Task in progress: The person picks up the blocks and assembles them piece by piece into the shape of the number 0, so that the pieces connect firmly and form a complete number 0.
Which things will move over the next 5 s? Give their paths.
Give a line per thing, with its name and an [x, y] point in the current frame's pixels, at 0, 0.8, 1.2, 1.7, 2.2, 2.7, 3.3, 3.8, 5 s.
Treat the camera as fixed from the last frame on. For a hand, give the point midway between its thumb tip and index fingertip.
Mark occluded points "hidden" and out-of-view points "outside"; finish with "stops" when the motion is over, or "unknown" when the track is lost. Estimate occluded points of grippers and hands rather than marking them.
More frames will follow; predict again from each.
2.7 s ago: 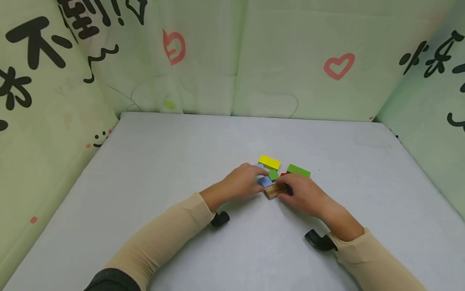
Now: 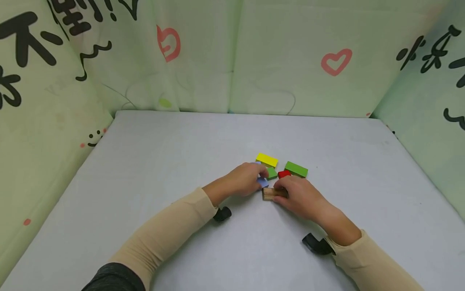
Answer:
natural wood rectangular block: [274, 194] [268, 200] [263, 202] [262, 202] [263, 205] stops
light blue square block: [262, 183] [256, 188] [251, 190] [249, 190] [251, 193] stops
left hand: [270, 181] [264, 187] [259, 188] [257, 189] [259, 192] [259, 192] [259, 193] [260, 196] [261, 198]
right hand: [280, 194] [273, 200] [268, 201] [267, 202] [268, 204] [269, 205] [269, 205] [268, 205] [284, 188]

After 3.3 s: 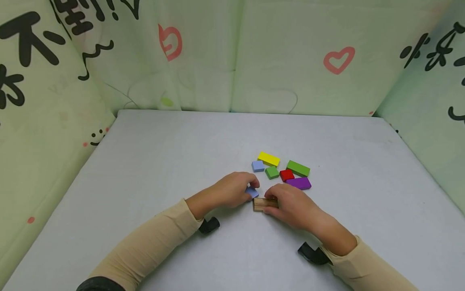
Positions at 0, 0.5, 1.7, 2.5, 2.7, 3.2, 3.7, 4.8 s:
right hand: [271, 204] [270, 204] [286, 187] [293, 184] [295, 182] [293, 177] stops

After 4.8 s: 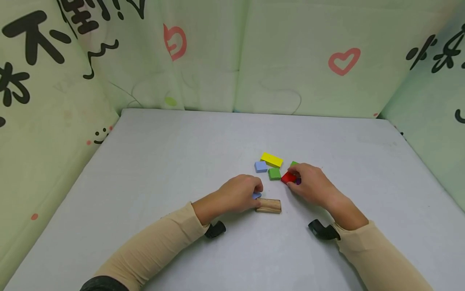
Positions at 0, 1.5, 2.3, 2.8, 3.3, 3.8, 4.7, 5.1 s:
red square block: [288, 179] [282, 187] [282, 190] [282, 193] stops
right hand: [293, 178] [288, 187] [288, 189] [289, 191] stops

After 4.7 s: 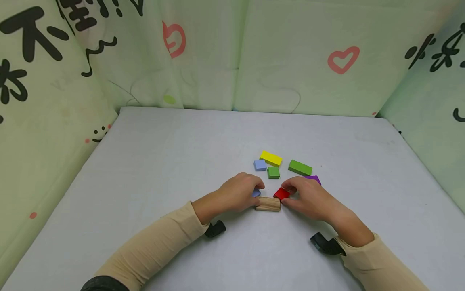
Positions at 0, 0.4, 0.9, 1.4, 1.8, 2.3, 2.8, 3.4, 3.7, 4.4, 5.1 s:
purple rectangular block: [312, 179] [312, 179] [312, 179] [312, 179] [312, 179] [305, 183] [307, 183] [304, 182] [302, 184] stops
right hand: [287, 193] [287, 193] [288, 194] [289, 191] [296, 185] [305, 182] [310, 180] [307, 180] [306, 181] [307, 182] [307, 185]

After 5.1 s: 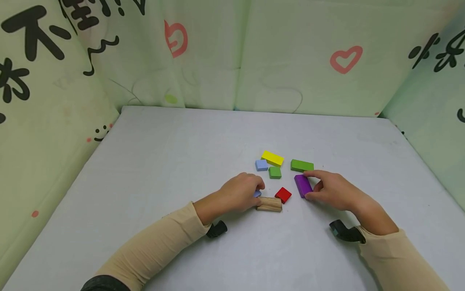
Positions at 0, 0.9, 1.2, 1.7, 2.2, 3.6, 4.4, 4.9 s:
purple rectangular block: [304, 186] [299, 182] [296, 180] [291, 176] [286, 175] [279, 171] [284, 175] [285, 177]
right hand: [309, 185] [305, 182] [302, 180] [298, 176] [291, 174] [286, 172] [290, 175] [292, 177]

